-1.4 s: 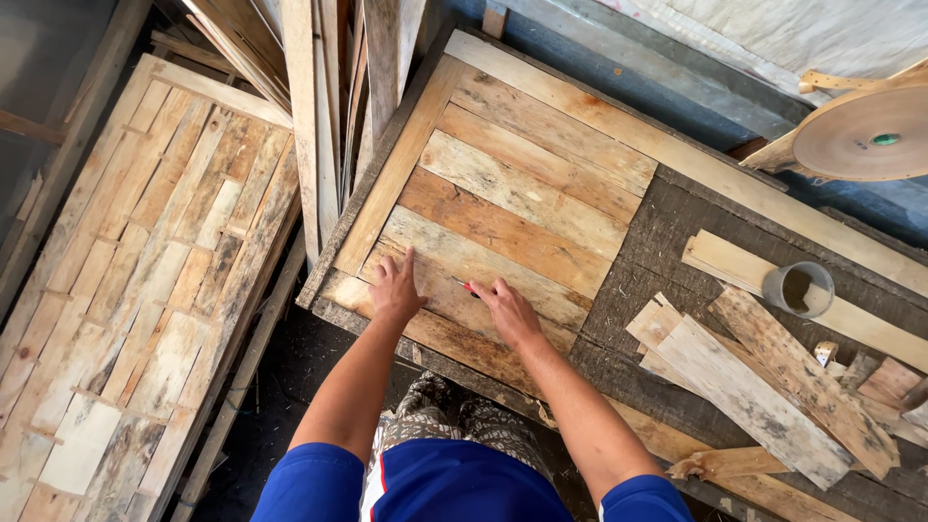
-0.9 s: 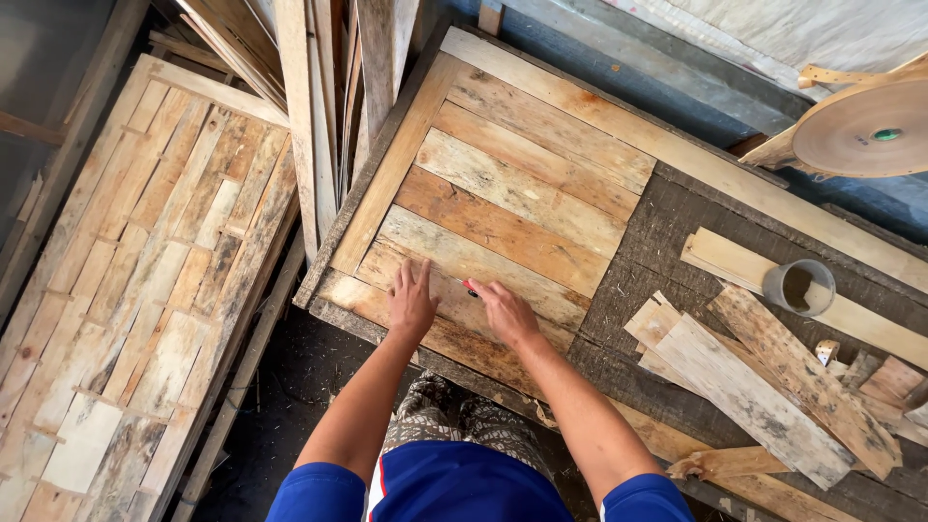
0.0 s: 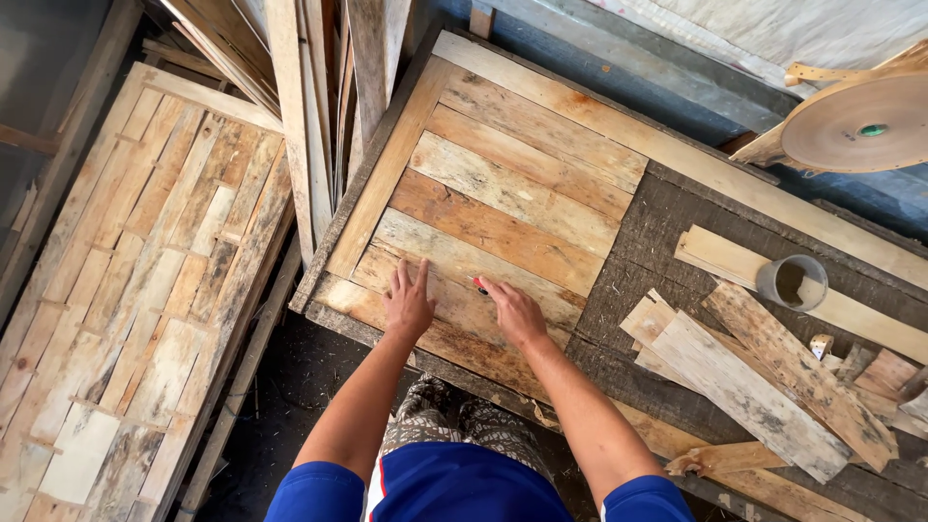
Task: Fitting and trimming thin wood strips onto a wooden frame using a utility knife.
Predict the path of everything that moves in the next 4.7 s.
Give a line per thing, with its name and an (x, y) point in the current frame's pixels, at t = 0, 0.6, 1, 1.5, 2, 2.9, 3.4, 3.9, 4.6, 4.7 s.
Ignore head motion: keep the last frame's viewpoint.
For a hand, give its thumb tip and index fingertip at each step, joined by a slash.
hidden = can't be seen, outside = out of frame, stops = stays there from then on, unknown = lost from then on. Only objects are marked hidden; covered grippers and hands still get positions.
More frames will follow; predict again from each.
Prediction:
red utility knife: (480, 286) (500, 272) (477, 288) (463, 291) (462, 292) (466, 292) (483, 299) (491, 304) (500, 308) (508, 312)
left hand: (434, 303)/(423, 257) (435, 302)/(427, 257) (435, 302)/(427, 257) (434, 302)/(425, 258) (435, 301)/(425, 257) (434, 301)/(425, 257) (432, 300)/(425, 257) (424, 301)/(441, 262) (464, 314)/(461, 275) (463, 314)/(460, 275)
right hand: (501, 298)/(482, 276) (516, 285)/(504, 265) (494, 294)/(476, 283) (480, 300)/(463, 282) (482, 300)/(463, 283) (498, 304)/(467, 284) (517, 312)/(484, 292) (523, 317)/(489, 299) (533, 322)/(498, 304) (540, 325)/(504, 306)

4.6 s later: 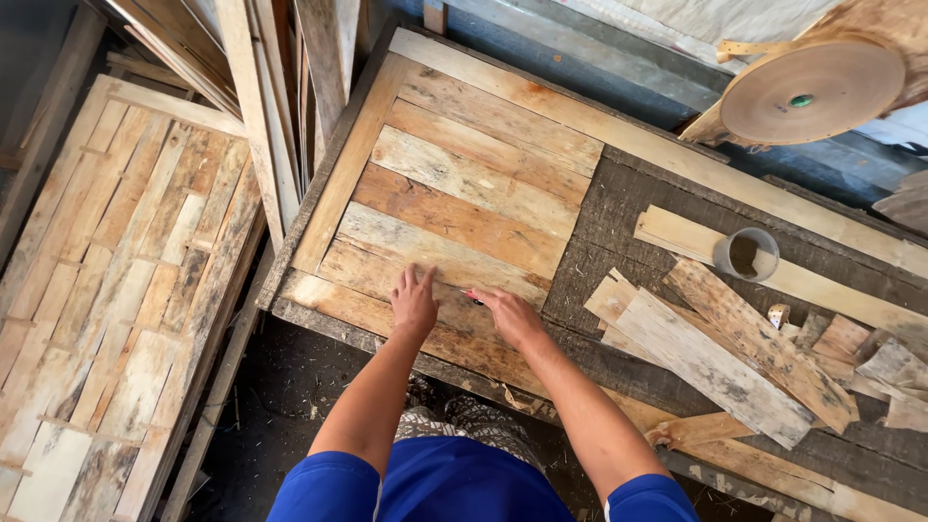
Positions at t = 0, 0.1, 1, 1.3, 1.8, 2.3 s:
red utility knife: (473, 296) (480, 300) (493, 308) (503, 312) (526, 322) (549, 331)
left hand: (438, 305)/(433, 266) (437, 305)/(433, 266) (473, 318)/(469, 280) stops
right hand: (505, 308)/(470, 292) (512, 311)/(477, 294) (526, 318)/(495, 303) (533, 319)/(501, 305) (558, 334)/(523, 315) (583, 348)/(551, 328)

